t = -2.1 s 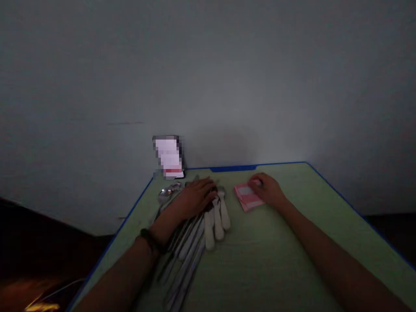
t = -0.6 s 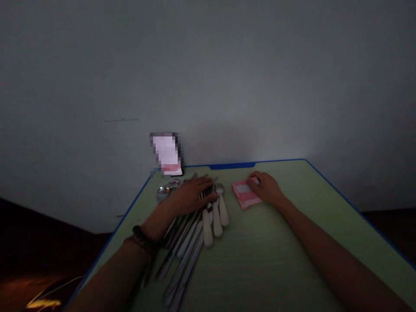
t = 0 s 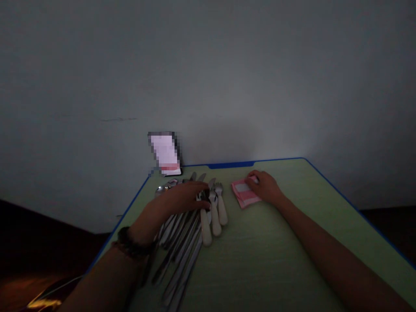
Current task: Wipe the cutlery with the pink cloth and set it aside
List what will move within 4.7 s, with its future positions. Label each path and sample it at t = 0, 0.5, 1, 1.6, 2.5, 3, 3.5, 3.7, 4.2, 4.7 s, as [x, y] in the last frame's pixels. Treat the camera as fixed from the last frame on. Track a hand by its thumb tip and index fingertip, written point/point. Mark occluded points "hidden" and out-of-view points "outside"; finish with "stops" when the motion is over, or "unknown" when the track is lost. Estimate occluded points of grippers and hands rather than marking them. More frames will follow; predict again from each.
pink and white cloth: [246, 193] [246, 193] [246, 193] [246, 193] [246, 193] [242, 193] [240, 194] [240, 194] [240, 193] [244, 181]
long metal spoon with round bowl: hidden hidden [176, 210] [180, 200] [190, 188] [191, 191] [196, 189] [198, 187] [197, 196] [208, 193]
left hand: [209, 205]/[211, 190] [195, 198]/[202, 191] [190, 201]/[191, 195] [195, 189]/[197, 179] [206, 169]/[202, 155] [207, 169]/[209, 174] [212, 178]/[215, 180] [213, 178]/[215, 187] [212, 184]/[203, 196] [221, 186]/[221, 194]
right hand: [248, 180]/[248, 179] [248, 180]/[248, 179] [248, 180]/[248, 179] [248, 180]/[248, 180] [249, 179]/[248, 173] [237, 203]/[236, 187] [236, 191]/[237, 185] [236, 191]/[237, 185] [238, 200]/[237, 186] [245, 181]/[247, 175]

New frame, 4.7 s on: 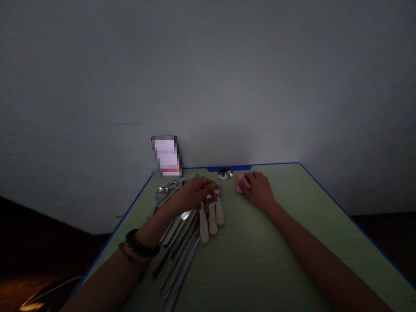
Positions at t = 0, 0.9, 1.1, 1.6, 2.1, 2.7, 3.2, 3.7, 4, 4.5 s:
pink and white cloth: [242, 184] [258, 179] [259, 179] [259, 177] [259, 175] [257, 182] [247, 195] [249, 190] [259, 182] [264, 182]
long metal spoon with round bowl: [206, 194] [227, 204] [227, 203] [227, 203] [227, 204] [229, 209] [230, 214] [231, 212] [237, 202] [236, 204]
left hand: [219, 188]/[218, 195] [233, 199]/[237, 204] [232, 207]/[236, 200] [232, 204]/[235, 200] [233, 206]/[236, 201] [234, 210]/[239, 211] [236, 215]/[241, 218] [237, 214]/[241, 215] [237, 216]/[242, 219] [232, 207]/[233, 221]
right hand: [242, 183]/[244, 178] [264, 177]/[263, 175] [265, 177]/[260, 174] [268, 176]/[263, 169] [276, 171]/[265, 169] [260, 182]/[255, 178] [247, 195]/[245, 188] [251, 188]/[247, 192] [260, 180]/[258, 179] [264, 176]/[258, 173]

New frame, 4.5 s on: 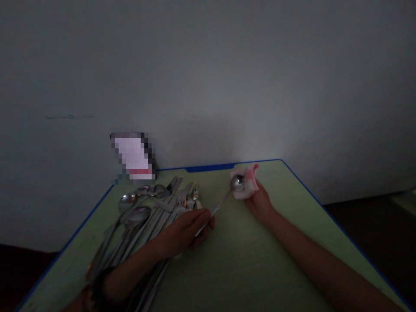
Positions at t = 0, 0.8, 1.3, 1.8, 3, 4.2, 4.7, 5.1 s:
pink and white cloth: [247, 182] [238, 178] [241, 172] [239, 172] [235, 185] [236, 185] [235, 196] [244, 187]
long metal spoon with round bowl: [216, 210] [212, 205] [212, 204] [211, 204] [215, 213] [178, 206] [180, 203] [180, 203]
white-handled fork: hidden hidden hidden hidden hidden [208, 210] [204, 212] [208, 197]
left hand: [211, 215]/[213, 230] [210, 211]/[218, 211] [210, 213]/[218, 209] [212, 215]/[215, 198] [216, 224]/[224, 211] [192, 207]/[196, 197] [213, 227]/[209, 213] [205, 199]/[215, 200]
right hand: [247, 176]/[241, 174] [243, 178]/[241, 176] [248, 177]/[247, 171] [248, 178]/[244, 169] [236, 186]/[237, 175] [240, 182]/[238, 176] [238, 187]/[243, 172] [253, 174]/[244, 174]

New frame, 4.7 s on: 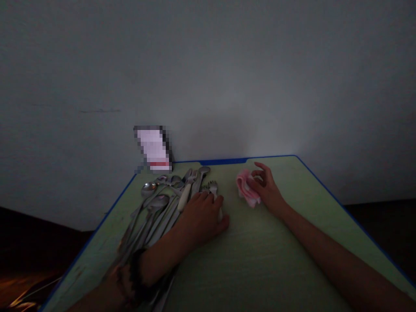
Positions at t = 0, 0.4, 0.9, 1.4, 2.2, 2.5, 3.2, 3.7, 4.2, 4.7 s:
pink and white cloth: [248, 188] [257, 179] [259, 170] [254, 174] [247, 175] [249, 174] [254, 170] [251, 178] [246, 188] [250, 182]
white-handled fork: [217, 202] [222, 188] [225, 185] [227, 189] [232, 194] [232, 197] [228, 193] [233, 196] [234, 203] [239, 199]
left hand: [226, 217]/[222, 203] [219, 188]/[229, 190] [225, 202]/[229, 196] [226, 204]/[227, 185] [229, 206]/[230, 193] [231, 210]/[234, 195] [229, 205]/[232, 197] [232, 210]/[233, 201] [234, 218]/[233, 212] [235, 219]/[233, 221]
right hand: [252, 179]/[256, 165] [267, 167]/[257, 167] [261, 170]/[257, 167] [258, 171]/[253, 168] [262, 168]/[251, 169] unknown

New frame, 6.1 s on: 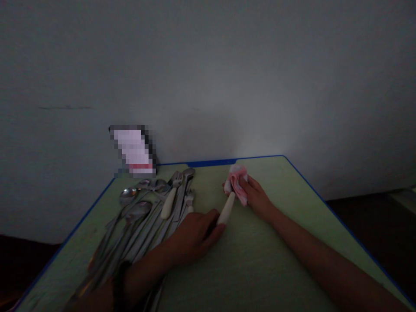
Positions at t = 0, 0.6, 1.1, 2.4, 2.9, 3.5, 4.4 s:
white-handled fork: [229, 202] [222, 206] [224, 207] [231, 200] [227, 199] [224, 201] [225, 202]
left hand: [225, 228]/[218, 231] [221, 225]/[219, 220] [224, 224]/[224, 220] [223, 223]/[217, 231] [219, 218]/[221, 211] [220, 216]/[222, 198] [221, 218]/[225, 197]
right hand: [240, 178]/[232, 179] [237, 180]/[228, 185] [235, 188]/[230, 191] unknown

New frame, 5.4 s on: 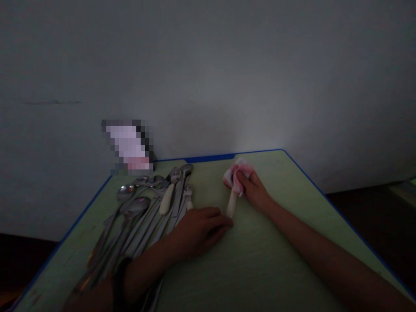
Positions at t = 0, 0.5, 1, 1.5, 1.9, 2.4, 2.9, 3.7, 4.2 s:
pink and white cloth: [238, 176] [226, 195] [233, 179] [237, 179] [240, 175] [236, 180] [240, 176] [233, 177] [230, 185]
white-handled fork: [233, 198] [216, 193] [227, 200] [231, 197] [229, 196] [226, 197] [230, 196] [228, 196] [227, 199]
left hand: [225, 229]/[234, 225] [222, 226]/[229, 224] [223, 234]/[226, 234] [224, 228]/[233, 220] [223, 228]/[224, 225] [221, 220]/[226, 218] [221, 224]/[235, 216] [224, 224]/[235, 214] [223, 227]/[230, 221]
right hand: [238, 174]/[234, 169] [225, 199]/[220, 189] [235, 176]/[230, 175] [235, 177]/[231, 178] [241, 169]/[236, 168] [235, 176]/[230, 183] [241, 170]/[230, 179] [238, 174]/[232, 179] [232, 183]/[228, 184]

